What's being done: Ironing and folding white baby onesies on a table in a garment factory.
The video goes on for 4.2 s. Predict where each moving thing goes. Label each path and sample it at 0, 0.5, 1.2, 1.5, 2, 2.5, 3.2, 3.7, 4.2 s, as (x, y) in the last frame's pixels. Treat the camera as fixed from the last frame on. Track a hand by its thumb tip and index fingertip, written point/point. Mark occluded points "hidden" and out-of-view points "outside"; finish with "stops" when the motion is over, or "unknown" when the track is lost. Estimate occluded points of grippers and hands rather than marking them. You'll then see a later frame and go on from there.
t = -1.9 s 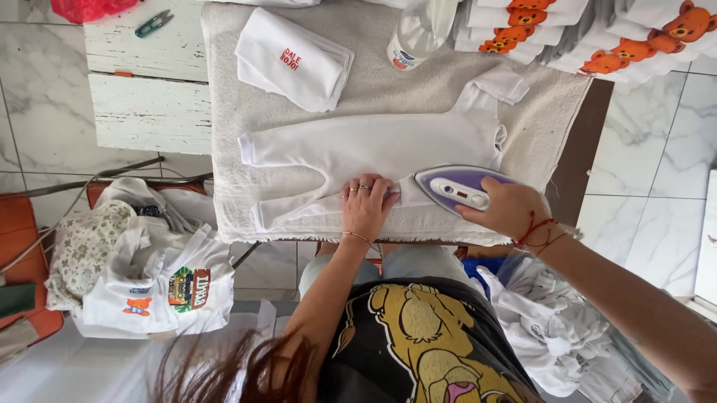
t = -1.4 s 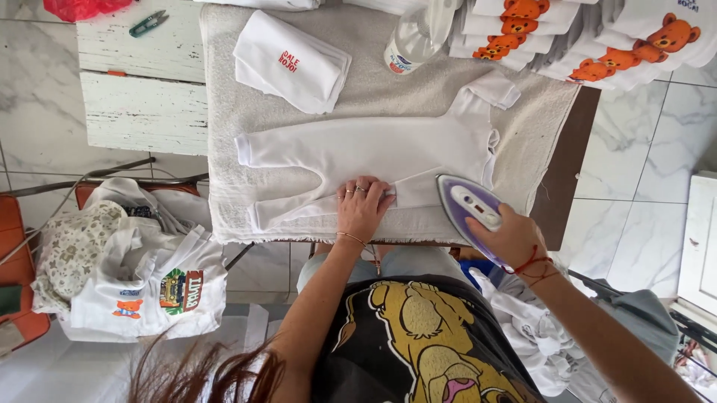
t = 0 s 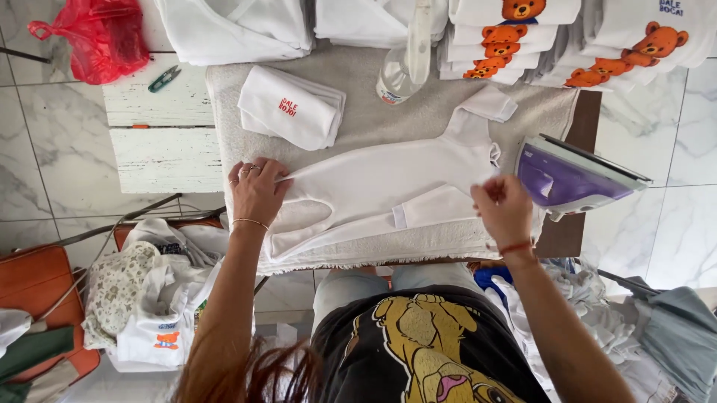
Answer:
white onesie with bear print: (375, 188) (374, 192) (372, 210) (376, 206) (363, 208) (380, 210) (393, 209) (427, 196) (471, 196)
left hand: (290, 184)/(281, 176) (282, 185)/(288, 188) (458, 243)/(449, 175) (418, 189)/(407, 188) (428, 215)/(418, 180) (287, 259)/(272, 250) (421, 245)/(402, 233) (370, 202)/(354, 203) (446, 202)/(420, 190)
right hand: (472, 189)/(483, 193) (506, 133)/(506, 125) (463, 224)/(452, 205) (465, 184)/(459, 165) (431, 191)/(435, 184) (269, 224)/(247, 202) (410, 188)/(385, 187) (376, 224)/(370, 195) (498, 190)/(513, 166)

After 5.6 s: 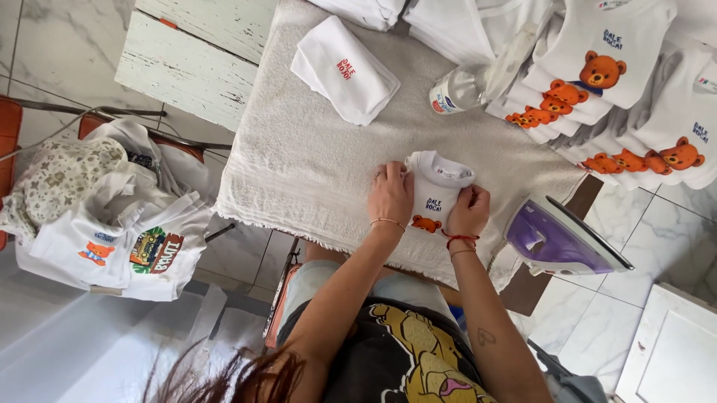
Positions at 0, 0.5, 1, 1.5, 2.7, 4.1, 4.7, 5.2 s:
white onesie with bear print: (437, 196) (476, 203) (587, 52) (591, 49) hidden hidden (604, 54) (604, 54)
white onesie with bear print: (92, 241) (92, 241) (92, 241) (92, 241) (49, 264) (66, 396) (427, 247) (403, 218)
left hand: (411, 175)/(401, 173) (483, 185)/(454, 175) (576, 55)/(589, 35) (555, 115)/(576, 67) (113, 247)/(120, 256) (54, 348)/(53, 326) (521, 170)/(542, 166) (323, 221)/(314, 221)
right hand: (468, 185)/(470, 185) (508, 192)/(506, 180) (618, 50)/(634, 66) (631, 48)/(648, 29) (174, 275)/(168, 277) (283, 283)/(262, 266) (485, 274)/(467, 284) (520, 264)/(547, 263)

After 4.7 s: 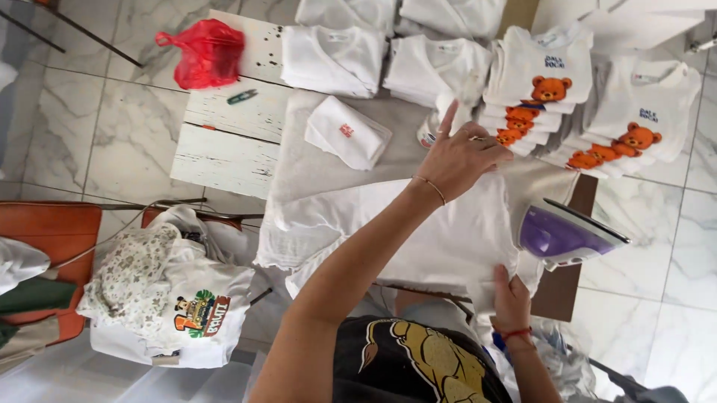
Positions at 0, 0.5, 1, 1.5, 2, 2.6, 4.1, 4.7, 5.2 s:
purple and white iron: (563, 234) (567, 232) (452, 243) (441, 232) (427, 224) (394, 226) (444, 257) (397, 264) (347, 272)
white onesie with bear print: (431, 235) (412, 226) (389, 229) (378, 235) (367, 241) (335, 250) (366, 224) (335, 239) (340, 233)
left hand: (494, 162)/(506, 154) (348, 246)/(341, 247) (310, 271)/(305, 282) (276, 271)/(271, 271) (279, 258)/(270, 259) (302, 217)/(298, 223) (263, 254)/(252, 246) (287, 280)/(282, 291) (286, 286)/(281, 293)
right hand: (500, 267)/(488, 282) (533, 254)/(557, 249) (452, 256)/(467, 243) (440, 245)/(460, 229) (423, 232)/(442, 221) (393, 236)/(413, 223) (453, 279)/(465, 261) (413, 284)/(426, 262) (360, 290)/(377, 271)

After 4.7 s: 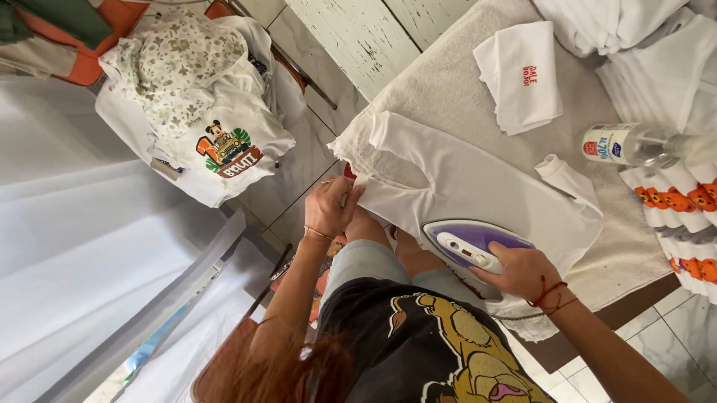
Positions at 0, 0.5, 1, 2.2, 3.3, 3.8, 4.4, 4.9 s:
purple and white iron: (475, 247) (433, 225) (497, 257) (582, 307) (622, 320) stops
white onesie with bear print: (482, 196) (485, 193) (476, 199) (486, 215) (490, 215) (612, 195) (529, 208) (532, 208)
clear spray bottle: (630, 146) (630, 146) (630, 146) (630, 146) (630, 146) (630, 146) (630, 146) (676, 173)
left hand: (363, 190)/(350, 196) (352, 193)/(340, 195) (341, 188)/(332, 192) (342, 174)/(320, 165) (381, 179)/(389, 181) (486, 95)/(509, 71) (401, 158)/(382, 140) (401, 154)/(387, 135)
right hand: (472, 273)/(497, 262) (426, 247)/(453, 240) (492, 280)/(518, 276) (580, 306)/(585, 318) (508, 293)/(529, 306) outside (611, 219)/(676, 218) (675, 175)/(706, 143)

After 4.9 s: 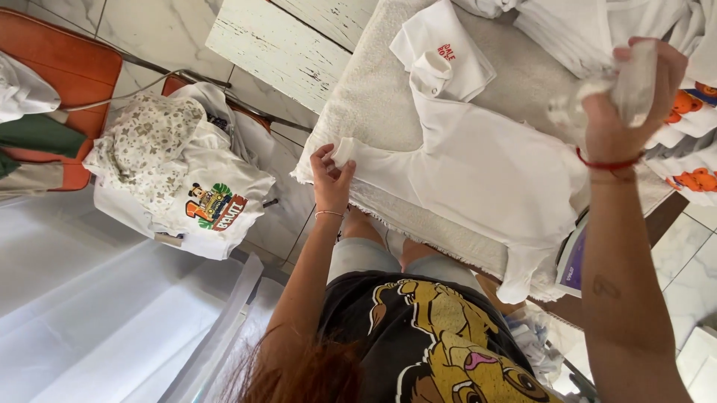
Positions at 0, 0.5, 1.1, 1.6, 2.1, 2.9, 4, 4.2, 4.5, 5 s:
purple and white iron: (574, 260) (574, 260) (574, 260) (614, 255) (457, 189) (444, 198) (669, 262) (676, 254) (636, 278) (635, 275)
white onesie with bear print: (487, 174) (484, 164) (486, 170) (491, 173) (492, 154) (476, 155) (471, 174) (471, 174) (475, 173) (468, 175)
clear spray bottle: (605, 98) (480, 242) (572, 80) (563, 85) stops
left hand: (351, 162)/(334, 149) (343, 158)/(330, 151) (407, 188)/(401, 191) (371, 166)/(349, 171) (356, 166)/(341, 162) (340, 165)/(336, 147) (341, 185)/(331, 181) (357, 182)/(353, 176) (360, 160)/(349, 168) (357, 162)/(347, 171)
right hand: (600, 102)/(613, 63) (475, 243)/(466, 221) (567, 83)/(638, 43) (630, 264)/(661, 259) (461, 200)/(461, 168) (444, 219)/(435, 191) (644, 291)/(711, 282) (633, 273)/(689, 280) (590, 268)/(621, 288) (506, 266)/(512, 270)

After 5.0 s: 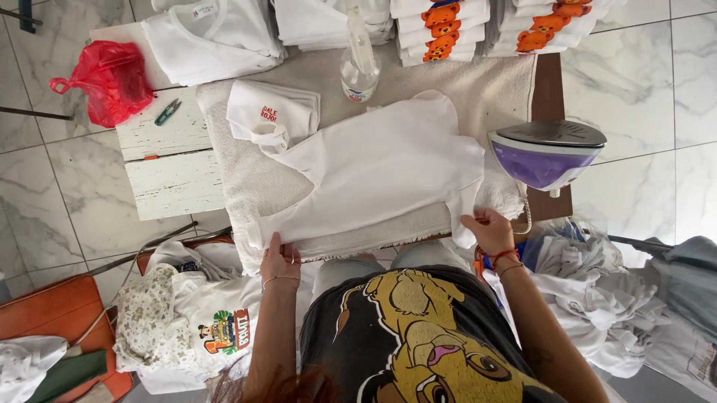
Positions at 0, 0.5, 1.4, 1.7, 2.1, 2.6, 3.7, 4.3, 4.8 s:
white onesie with bear print: (381, 168) (384, 164) (352, 171) (366, 204) (333, 199) (334, 198) (340, 192) (336, 191) (343, 189)
clear spray bottle: (360, 69) (360, 69) (360, 69) (360, 69) (360, 69) (357, 64) (472, 198) (402, 66) (402, 66)
left hand: (277, 232)/(277, 244) (323, 226)/(297, 199) (386, 207)/(374, 214) (346, 235)/(331, 236) (379, 172)/(384, 151) (409, 204)/(435, 179) (385, 248)/(385, 243) (405, 185)/(408, 172) (402, 173)/(405, 169)
right hand: (460, 217)/(471, 215) (471, 199)/(474, 197) (408, 157)/(409, 165) (436, 168)/(431, 162) (458, 174)/(473, 166) (341, 85)/(369, 27) (444, 191)/(448, 170) (436, 150)/(448, 126) (464, 162)/(470, 161)

